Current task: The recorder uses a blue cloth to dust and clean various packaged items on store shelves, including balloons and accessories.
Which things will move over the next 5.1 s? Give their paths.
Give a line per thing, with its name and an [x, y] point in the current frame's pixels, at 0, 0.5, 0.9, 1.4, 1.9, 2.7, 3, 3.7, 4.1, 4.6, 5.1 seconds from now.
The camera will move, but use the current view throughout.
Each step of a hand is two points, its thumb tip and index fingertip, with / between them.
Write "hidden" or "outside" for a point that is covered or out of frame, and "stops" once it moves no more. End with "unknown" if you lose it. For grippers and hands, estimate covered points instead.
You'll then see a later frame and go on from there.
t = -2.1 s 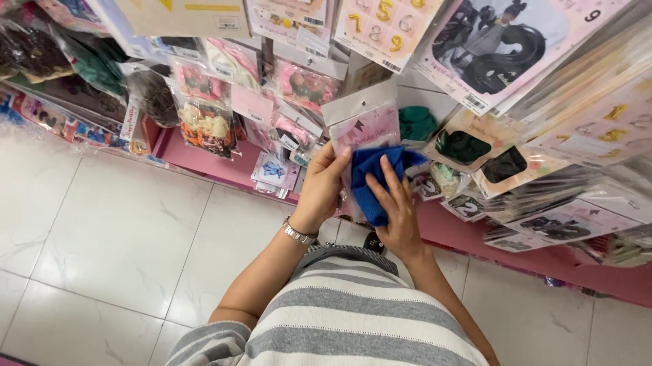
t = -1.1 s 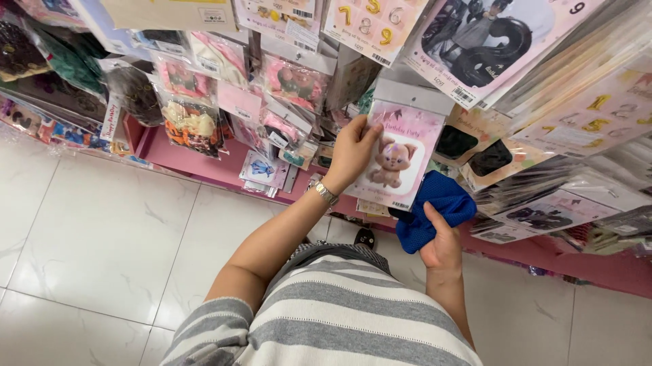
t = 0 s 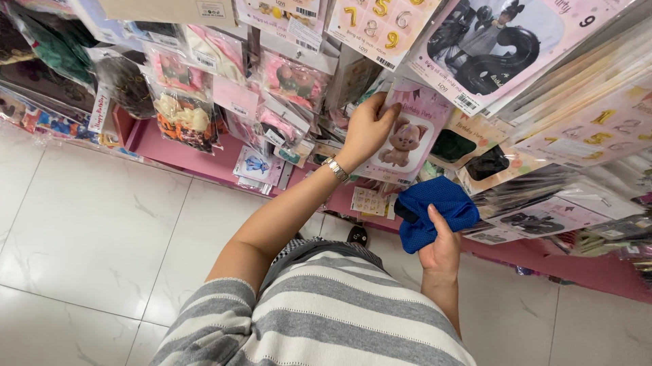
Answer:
blue cleaning cloth: [436, 210] [436, 215] [427, 209] [357, 187] [269, 187] [271, 149] [266, 134] [230, 99] [211, 24] [72, 151] [181, 76]
pink cartoon fox balloon packet: [405, 134] [407, 135] [398, 117] stops
cream and yellow pennant banner packet: [168, 11] [168, 11] [168, 11] [168, 11] [168, 11] [168, 11] outside outside [62, 54] outside [158, 107]
left hand: [397, 106]/[387, 110] [396, 107]/[390, 103] [370, 128]/[358, 105] [304, 180]/[301, 172] [237, 215]/[235, 198] [101, 77]/[32, 44] outside outside outside outside [11, 94]/[16, 88]
right hand: [432, 209]/[437, 197] [434, 214]/[438, 202] [424, 207]/[427, 196] [354, 188]/[351, 175] [277, 192]/[263, 173] [258, 163]/[250, 145] [255, 143]/[249, 125] [217, 109]/[212, 89] [183, 40]/[198, 8] [104, 166]/[56, 143] [160, 101]/[146, 61]

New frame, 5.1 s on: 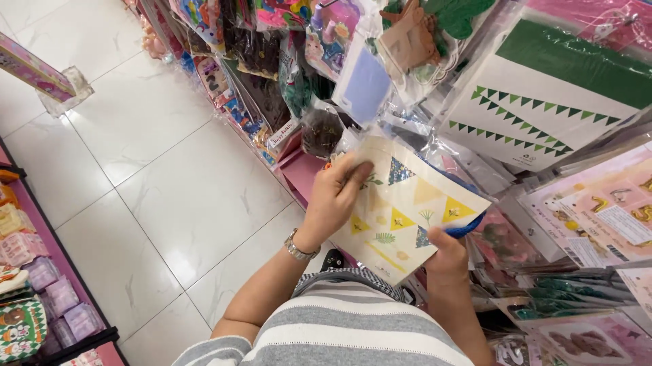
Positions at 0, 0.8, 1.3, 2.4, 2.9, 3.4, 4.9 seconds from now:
blue cleaning cloth: [467, 219] [466, 253] [454, 257] [415, 222] [405, 212] [375, 188] [328, 46]
cream and yellow pennant banner packet: [405, 205] [548, 133] [553, 142] [542, 134] stops
blue toy camera blister pack: hidden hidden hidden hidden outside outside [306, 58]
left hand: [369, 170]/[370, 166] [515, 74]/[514, 63] [520, 77]/[521, 67] [414, 74]/[403, 64] outside outside [280, 35]/[296, 33]
right hand: [441, 226]/[439, 185] [462, 248]/[472, 228] [456, 248]/[469, 229] [412, 224]/[412, 210] [398, 210]/[405, 198] [370, 185]/[378, 176] [312, 56]/[329, 33]

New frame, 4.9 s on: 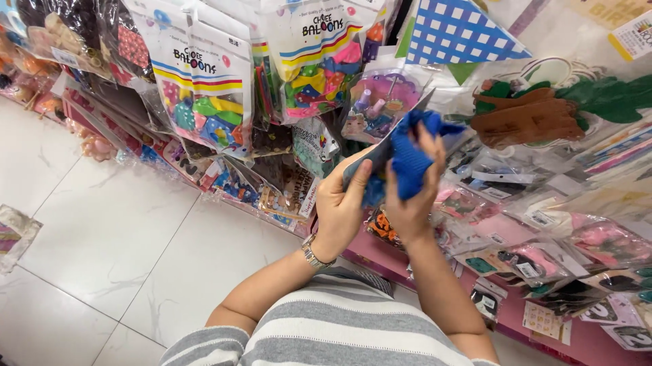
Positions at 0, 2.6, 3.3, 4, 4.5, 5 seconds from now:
blue cleaning cloth: [416, 150] [464, 252] [453, 252] [439, 252] [457, 207] [371, 228]
blue toy camera blister pack: [379, 163] [477, 39] [485, 69] stops
purple shell-shaped toy makeup set: [381, 104] [381, 104] [388, 102] [377, 132] [384, 200] [349, 185]
left hand: [366, 164]/[373, 149] [375, 26]/[375, 26] [377, 114]/[351, 102] [373, 130]/[366, 120] [377, 207]/[372, 180] [337, 200]/[334, 183]
right hand: [396, 163]/[413, 137] [490, 249]/[474, 230] [475, 246]/[462, 231] [456, 245]/[444, 231] [439, 209]/[445, 191] [358, 254]/[361, 226]

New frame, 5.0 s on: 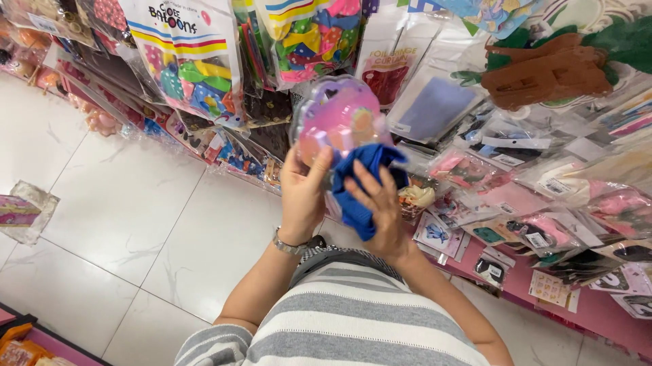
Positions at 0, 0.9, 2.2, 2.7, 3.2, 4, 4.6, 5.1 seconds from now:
blue cleaning cloth: [365, 185] [404, 183] [403, 216] [351, 191] [297, 178] [294, 138] [266, 123] [270, 130]
purple shell-shaped toy makeup set: [341, 137] [346, 161] [385, 78] stops
white bag of colorful polka-dot balloons: [188, 49] [188, 49] [188, 49] [188, 49] [188, 49] [210, 34] [202, 34] [201, 24]
left hand: [330, 155]/[327, 138] [335, 171]/[326, 149] [334, 116]/[314, 91] [236, 164]/[229, 157] [200, 167]/[188, 156] [174, 9]/outside [186, 36]/outside [153, 14]/[172, 10]
right hand: [352, 212]/[354, 182] [388, 191]/[394, 179] [404, 209]/[403, 199] [347, 188]/[344, 183] [293, 176]/[291, 172] [290, 135]/[289, 128] [260, 116]/[259, 113] [271, 120]/[271, 114]

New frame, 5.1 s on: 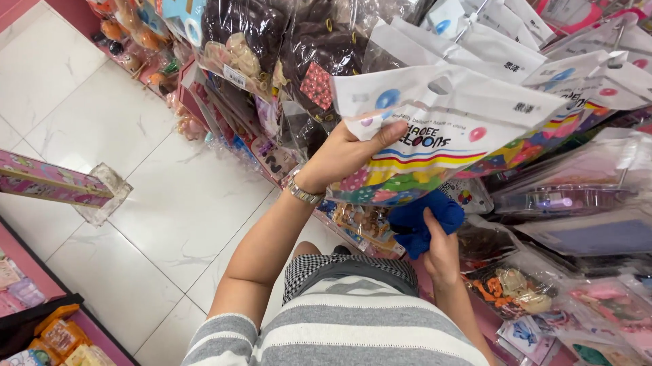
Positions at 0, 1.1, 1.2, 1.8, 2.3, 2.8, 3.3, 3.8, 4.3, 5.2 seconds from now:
blue cleaning cloth: [424, 222] [396, 169] [381, 158] [396, 228] [413, 261] [454, 272] [466, 273] [460, 267] [436, 251] [441, 248]
white bag of colorful polka-dot balloons: [428, 137] [268, 160] [287, 177] [322, 183] [370, 195] [527, 162] [582, 124] [562, 126] [524, 136] [524, 136]
left hand: [396, 131]/[404, 121] [262, 147]/[277, 137] [279, 148]/[294, 141] [320, 153]/[335, 149] [371, 159]/[383, 151] [514, 142]/[522, 132] [573, 93]/[571, 94] [554, 162]/[530, 121] [401, 97]/[372, 54] [386, 107]/[415, 105]
right hand: [430, 213]/[426, 203] [397, 172]/[391, 151] [372, 181]/[367, 157] [391, 213]/[387, 197] [412, 243]/[408, 231] [482, 275]/[475, 260] [492, 276]/[481, 261] [485, 268]/[473, 253] [458, 246]/[448, 234] [463, 247]/[454, 231]

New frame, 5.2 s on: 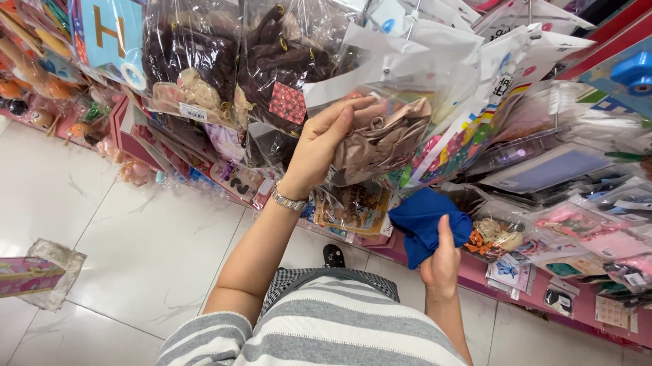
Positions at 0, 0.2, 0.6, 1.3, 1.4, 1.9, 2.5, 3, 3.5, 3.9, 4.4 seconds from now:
blue cleaning cloth: [428, 224] [473, 197] [343, 218] [395, 197] [393, 189] [394, 251] [405, 242] [398, 236] [404, 237] [405, 231] [403, 229]
clear bag of rose-gold balloons: [375, 127] [364, 139] [351, 142] [379, 217] [375, 209] [388, 154] [383, 123] [385, 118] stops
clear bag of dark brown balloons with red patterned label: [287, 71] [287, 71] [287, 71] [287, 71] [287, 71] [287, 71] [287, 71] [287, 71] [287, 71] [305, 68] [308, 66]
left hand: [348, 113]/[372, 104] [333, 126]/[358, 115] [318, 152]/[339, 136] [346, 172]/[365, 177] [337, 162]/[356, 164] [354, 104]/[371, 108] [364, 85]/[380, 93] [365, 80]/[378, 88] [292, 54]/[271, 37] [283, 31]/[251, 15] [292, 27]/[281, 30]
right hand: [447, 217]/[434, 205] [482, 201]/[474, 180] [328, 233]/[334, 200] [415, 213]/[386, 191] [406, 228]/[380, 209] [422, 240]/[390, 222] [430, 237]/[402, 220] [422, 230]/[391, 218] [428, 230]/[401, 215] [430, 223]/[402, 211] [426, 221]/[398, 209]

